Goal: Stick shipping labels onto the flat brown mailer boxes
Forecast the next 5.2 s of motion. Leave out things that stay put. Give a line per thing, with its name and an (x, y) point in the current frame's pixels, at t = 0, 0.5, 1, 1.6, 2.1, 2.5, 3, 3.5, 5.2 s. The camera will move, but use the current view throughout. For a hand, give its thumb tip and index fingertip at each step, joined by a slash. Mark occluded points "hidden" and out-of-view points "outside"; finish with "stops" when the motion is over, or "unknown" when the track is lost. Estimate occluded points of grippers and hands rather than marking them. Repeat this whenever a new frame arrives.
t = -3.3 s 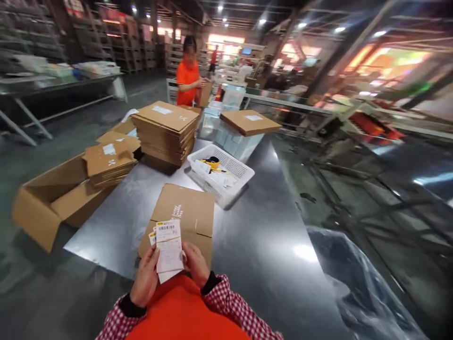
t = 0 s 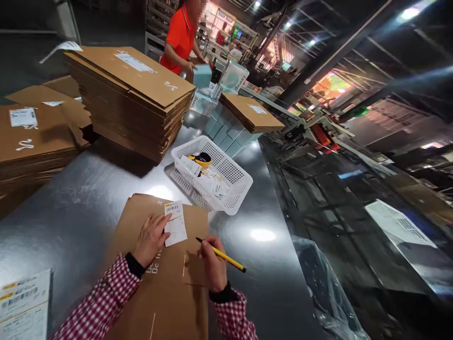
yellow pen: (221, 254) (180, 247) (174, 241) (173, 238) (172, 237) (174, 237) (174, 236) (177, 236) (185, 250)
white shipping label with yellow corner: (24, 310) (24, 310) (24, 310) (24, 310) (24, 310) (24, 310) (24, 310) (24, 310) (23, 321)
left hand: (167, 231)/(171, 216) (166, 233)/(171, 217) (166, 234)/(172, 217) (166, 234)/(171, 216) (166, 234)/(171, 217) (166, 233)/(171, 216) (167, 234)/(172, 216) (166, 234)/(172, 217) (16, 300)/(20, 277)
right hand: (203, 240)/(203, 243) (176, 245)/(174, 251) (174, 245)/(172, 251) (175, 245)/(173, 251) (174, 245)/(173, 252) (178, 244)/(175, 251) (177, 244)/(175, 251) (179, 243)/(177, 249) (189, 231)/(192, 230)

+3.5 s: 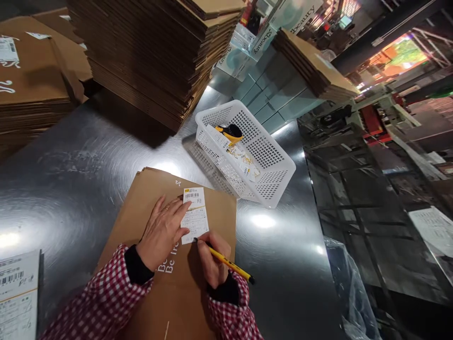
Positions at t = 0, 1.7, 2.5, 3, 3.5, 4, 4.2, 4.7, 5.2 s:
yellow pen: (225, 260) (229, 249) (234, 257) (204, 295) (201, 297) (204, 296) (203, 296) (209, 294) (208, 292)
white shipping label with yellow corner: (18, 297) (2, 315) (165, 244) (172, 240) stops
long folded shipping label: hidden outside (144, 275) (152, 272) stops
left hand: (184, 225)/(193, 204) outside/(0, 259) (162, 227)/(165, 205) (161, 245)/(173, 219) stops
right hand: (202, 240)/(199, 248) (216, 225)/(217, 221) (218, 230)/(217, 227) (177, 274)/(175, 283) (175, 279)/(172, 286) (177, 275)/(176, 285) (176, 277)/(174, 285) (181, 271)/(179, 281) (180, 272)/(178, 282)

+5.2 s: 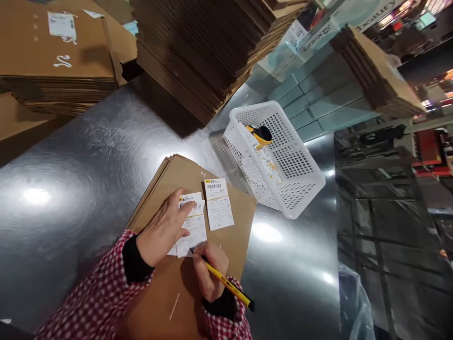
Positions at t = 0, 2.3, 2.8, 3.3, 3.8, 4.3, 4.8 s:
yellow pen: (223, 279) (253, 233) (235, 251) (221, 245) (217, 241) stops
white shipping label with yellow corner: (190, 225) (221, 215) (221, 210) stops
long folded shipping label: (173, 249) (184, 218) (190, 229) stops
left hand: (181, 227)/(197, 206) (180, 199)/(188, 192) (183, 218)/(194, 197) stops
right hand: (198, 255)/(195, 263) (249, 212)/(247, 208) (206, 225)/(204, 227) (200, 223)/(195, 228) (198, 222)/(193, 227) (199, 223)/(195, 230) (198, 223)/(195, 230)

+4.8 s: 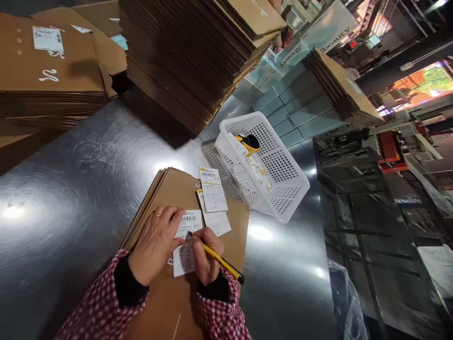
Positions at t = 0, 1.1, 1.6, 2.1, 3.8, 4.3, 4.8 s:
yellow pen: (217, 256) (220, 256) (219, 256) (230, 265) (265, 173) stops
white shipping label with yellow corner: (213, 190) (213, 190) (213, 190) (213, 190) (86, 242) (68, 246) (68, 246)
white shipping label with yellow corner: (217, 221) (217, 221) (217, 221) (217, 221) outside hidden hidden
long folded shipping label: (187, 243) (187, 242) (187, 243) (207, 296) (261, 260) outside outside
left hand: (177, 233)/(187, 213) (178, 233)/(187, 212) (178, 234)/(186, 211) (197, 272)/(184, 233) (89, 314)/(99, 261) unknown
right hand: (196, 237)/(193, 245) (200, 235)/(196, 241) (200, 237)/(197, 244) (242, 292)/(235, 268) (295, 255)/(271, 236) outside (381, 223)/(362, 208)

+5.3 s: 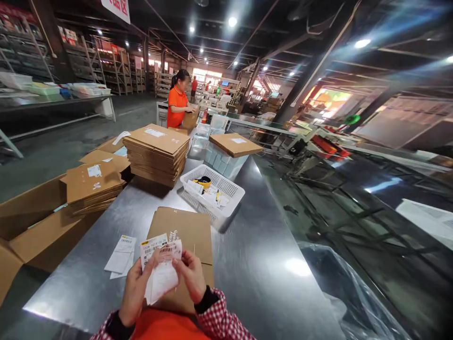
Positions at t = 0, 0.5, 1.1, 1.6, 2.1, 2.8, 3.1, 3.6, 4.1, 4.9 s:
long folded shipping label: (161, 269) (140, 288) (108, 319) (119, 301) (125, 301) (127, 288) (112, 316) (130, 307) (144, 300) (145, 295)
small white barcode sticker: (151, 248) (129, 251) (147, 243) (138, 246) (140, 246) hidden hidden hidden (179, 238) (187, 239)
white backing paper strip: hidden hidden hidden hidden hidden hidden (144, 280) (102, 303) stops
left hand: (156, 259)/(158, 251) (130, 263)/(128, 259) (102, 305)/(105, 291) (119, 291)/(125, 281) (122, 290)/(125, 295) (128, 296)/(133, 295) (117, 289)/(116, 296) unknown
right hand: (173, 260)/(172, 254) (159, 301)/(150, 296) (127, 287)/(123, 279) (127, 276)/(126, 262) (131, 277)/(133, 259) (128, 291)/(126, 290) (174, 252)/(176, 262) (158, 277)/(150, 273) (182, 230)/(181, 234) (191, 231)/(198, 225)

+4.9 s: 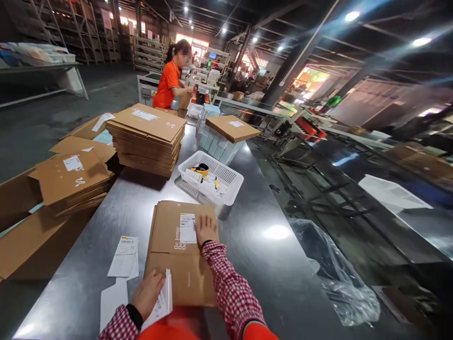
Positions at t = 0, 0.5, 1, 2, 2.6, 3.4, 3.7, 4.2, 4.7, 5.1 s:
long folded shipping label: (159, 300) (163, 329) outside (245, 302) (276, 316) (318, 334) (332, 335) (324, 332) (322, 327) (324, 325)
flat brown mailer box: (183, 251) (188, 261) (266, 285) stops
small white barcode sticker: (188, 229) (198, 233) (259, 261) stops
left hand: (162, 278)/(163, 287) (167, 289)/(168, 291) (212, 319)/(208, 332) (232, 296)/(219, 302) unknown
right hand: (196, 226)/(202, 218) (232, 257)/(230, 255) (252, 279)/(245, 267) (266, 286)/(260, 288) unknown

